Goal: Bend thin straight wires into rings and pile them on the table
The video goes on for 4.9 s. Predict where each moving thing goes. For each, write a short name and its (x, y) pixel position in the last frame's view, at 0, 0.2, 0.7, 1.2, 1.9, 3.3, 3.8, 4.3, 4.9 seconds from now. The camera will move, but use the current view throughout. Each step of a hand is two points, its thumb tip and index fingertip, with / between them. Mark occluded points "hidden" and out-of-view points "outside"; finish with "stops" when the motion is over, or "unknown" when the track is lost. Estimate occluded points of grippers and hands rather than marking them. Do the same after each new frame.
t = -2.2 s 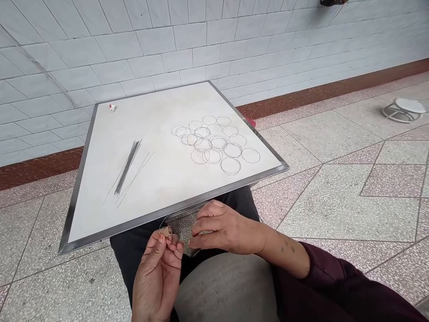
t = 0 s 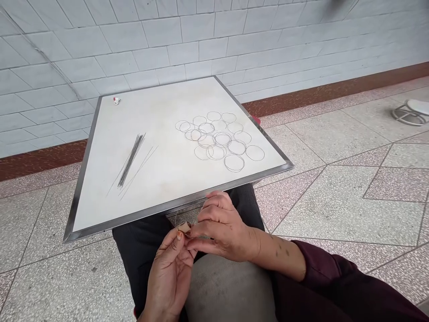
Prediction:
thin wire ring: (196, 224) (194, 222) (194, 220) (196, 221) (199, 222) (201, 227) (211, 243) (214, 249) (212, 246)
left hand: (182, 232)/(182, 227) (181, 230)/(181, 225) (183, 229)/(182, 223) (183, 229)/(178, 215) (185, 230)/(182, 222) (184, 231)/(175, 214) (193, 240)/(185, 215) (196, 244)/(188, 217) (194, 244)/(187, 219)
right hand: (185, 248)/(192, 235) (185, 239)/(188, 233) (188, 229)/(192, 230) (189, 228)/(191, 232) (190, 236)/(193, 235) (192, 239)/(194, 239) (196, 236)/(190, 231) (196, 242)/(190, 245) (195, 241)/(190, 243)

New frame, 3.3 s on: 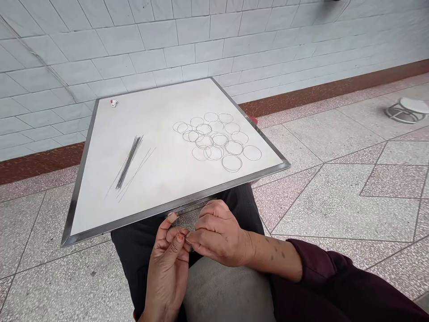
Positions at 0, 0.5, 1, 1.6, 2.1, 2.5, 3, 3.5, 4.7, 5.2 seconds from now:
thin wire ring: (198, 227) (209, 243) (212, 249) (210, 246) (211, 248) (210, 246) (197, 240) (193, 237) (183, 221) (178, 217)
left hand: (182, 231)/(173, 215) (191, 241)/(183, 216) (194, 245)/(187, 218) (192, 245)/(185, 220) (189, 244)/(182, 220) (190, 244)/(181, 220) (183, 244)/(170, 222) (174, 244)/(156, 224) (170, 228)/(157, 217) (167, 227)/(155, 218)
right hand: (190, 240)/(192, 240) (193, 236)/(188, 231) (194, 243)/(188, 245) (193, 242)/(188, 244) (191, 245)/(189, 246) (191, 244)/(191, 247) (193, 223)/(191, 227) (199, 221)/(200, 222) (195, 217)/(195, 221) (192, 236)/(185, 229)

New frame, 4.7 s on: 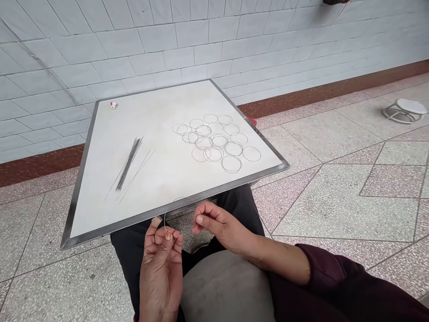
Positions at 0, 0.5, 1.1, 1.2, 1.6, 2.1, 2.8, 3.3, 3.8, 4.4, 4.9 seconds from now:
thin wire ring: (183, 223) (179, 218) (184, 212) (185, 212) (185, 213) (185, 215) (182, 215) (185, 216) (185, 216) (184, 211) (182, 213)
right hand: (195, 219)/(196, 223) (192, 238)/(185, 230) (183, 234)/(181, 229) (183, 233)/(181, 229) (182, 237)/(183, 229) (181, 239)/(182, 232) (183, 238)/(178, 236) (188, 239)/(184, 233) (189, 237)/(190, 233) (189, 233)/(189, 228) (187, 231)/(190, 228)

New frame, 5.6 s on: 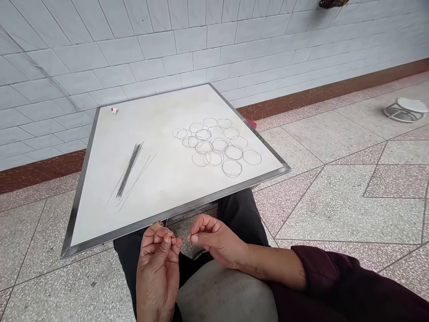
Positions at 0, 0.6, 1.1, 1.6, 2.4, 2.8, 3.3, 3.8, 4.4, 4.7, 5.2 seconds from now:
thin wire ring: (184, 224) (184, 235) (190, 232) (197, 231) (199, 227) (199, 227) (198, 226) (198, 225) (198, 225) (196, 229) (198, 223)
left hand: (171, 234)/(161, 229) (170, 237)/(161, 228) (177, 234)/(170, 225) (181, 227)/(175, 215) (182, 226)/(175, 212) (183, 227)/(177, 213) (181, 227)/(176, 214) (179, 226)/(177, 214) (169, 219)/(184, 213) (166, 215)/(193, 207) (176, 226)/(182, 230)
right hand: (191, 240)/(196, 235) (199, 224)/(195, 222) (202, 218)/(196, 219) (202, 272)/(190, 198) (201, 275)/(190, 201) (203, 274)/(190, 202) (199, 268)/(189, 205) (199, 265)/(190, 206) (198, 264)/(189, 205) (197, 270)/(186, 211) (198, 263)/(190, 203)

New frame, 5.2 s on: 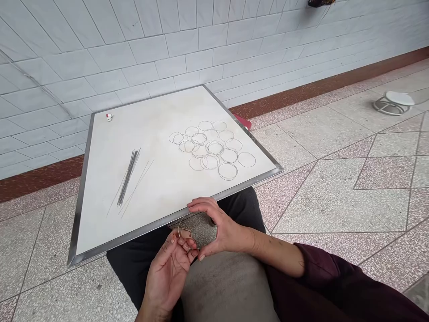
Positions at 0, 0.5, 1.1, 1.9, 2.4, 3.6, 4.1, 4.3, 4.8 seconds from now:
thin wire ring: (197, 231) (197, 231) (197, 232) (197, 232) (198, 232) (186, 226) stops
left hand: (177, 235)/(183, 238) (180, 239)/(185, 237) (183, 240)/(184, 236) (185, 246)/(184, 242) (185, 243)/(185, 238) (175, 239)/(172, 237) (176, 238)/(174, 239) (177, 239)/(174, 237) (177, 242)/(174, 241)
right hand: (199, 268)/(189, 212) (198, 269)/(188, 213) (198, 268)/(188, 215) (203, 276)/(186, 216) (203, 276)/(186, 216) (199, 238)/(196, 238) (198, 226)/(193, 229) (198, 222)/(192, 227) (197, 219)/(191, 225)

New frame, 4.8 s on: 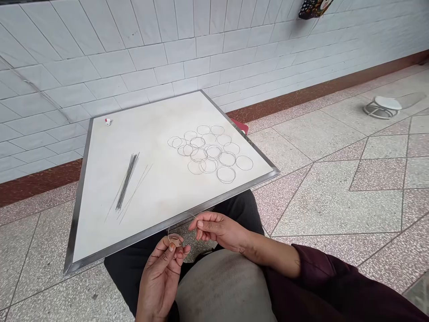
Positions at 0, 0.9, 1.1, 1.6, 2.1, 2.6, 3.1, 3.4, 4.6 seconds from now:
thin wire ring: (186, 231) (191, 236) (191, 238) (194, 239) (197, 240) (199, 244) (200, 246) (199, 248) (202, 254)
left hand: (177, 246)/(174, 245) (179, 248)/(177, 248) (179, 251)/(176, 247) (182, 253)/(179, 249) (185, 252)/(184, 248) (186, 253)/(186, 253) (188, 253)/(188, 255) (188, 256)/(186, 260) (193, 262)/(193, 253)
right hand: (197, 222)/(191, 229) (196, 218)/(192, 225) (197, 219)/(194, 226) (199, 221)/(197, 228) (199, 221)/(198, 229) (197, 220)/(196, 230) (189, 241)/(185, 239) (187, 241)/(184, 247) (187, 247)/(187, 256)

